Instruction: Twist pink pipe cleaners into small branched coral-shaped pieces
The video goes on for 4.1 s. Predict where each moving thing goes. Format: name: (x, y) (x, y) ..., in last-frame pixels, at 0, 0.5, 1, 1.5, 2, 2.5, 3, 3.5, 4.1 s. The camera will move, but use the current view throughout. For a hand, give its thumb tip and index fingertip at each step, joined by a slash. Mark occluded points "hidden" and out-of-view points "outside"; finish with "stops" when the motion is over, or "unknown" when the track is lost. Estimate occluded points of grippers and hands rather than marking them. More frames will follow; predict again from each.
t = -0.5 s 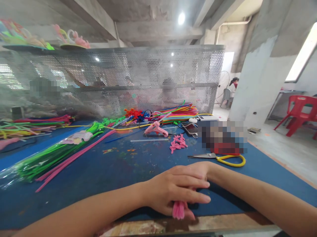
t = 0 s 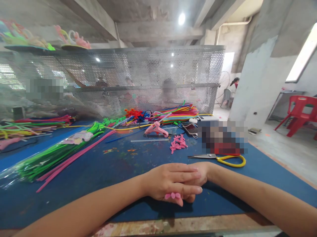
bunch of short pink pipe cleaners: (173, 196) (170, 176) (170, 149) (172, 151) (174, 153) (174, 154) (173, 155) (170, 151) (163, 158)
left hand: (185, 207)/(197, 192) (183, 187)/(200, 178) (171, 145)/(173, 148) (170, 145)/(167, 143) (171, 146)/(170, 144) (172, 147)/(169, 144) (170, 145)/(172, 144) (173, 147)/(177, 143) (172, 153)/(182, 148)

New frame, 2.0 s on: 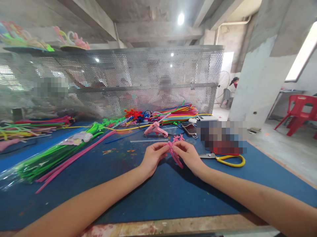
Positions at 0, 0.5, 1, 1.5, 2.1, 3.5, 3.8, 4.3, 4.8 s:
bunch of short pink pipe cleaners: (173, 153) (173, 155) (172, 156) (169, 151) (162, 159) (162, 190) (162, 197) (161, 201) (162, 157)
left hand: (170, 146)/(169, 145) (171, 147)/(168, 144) (169, 146)/(171, 144) (172, 147)/(176, 143) (171, 154)/(181, 148) (176, 200)/(194, 183) (179, 211)/(193, 197) (181, 219)/(189, 206) (155, 137)/(160, 163)
right hand: (172, 147)/(172, 149) (170, 150)/(171, 151) (169, 151)/(168, 156) (169, 152)/(173, 160) (166, 157)/(173, 168) (166, 168)/(166, 165) (166, 168)/(165, 169) (166, 170)/(167, 170) (163, 166)/(163, 168)

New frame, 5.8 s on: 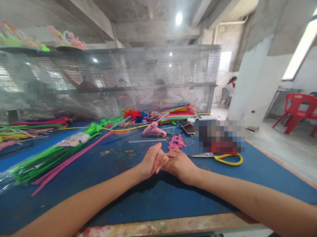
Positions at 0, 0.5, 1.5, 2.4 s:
bunch of short pink pipe cleaners: (158, 159) (158, 154) (161, 151) (162, 144)
left hand: (162, 143)/(154, 169) (156, 137)/(159, 158) (158, 138)/(165, 147) (163, 142)/(163, 141)
right hand: (161, 170)/(162, 171) (162, 164)/(164, 167) (167, 156)/(170, 162) (166, 153)/(166, 154)

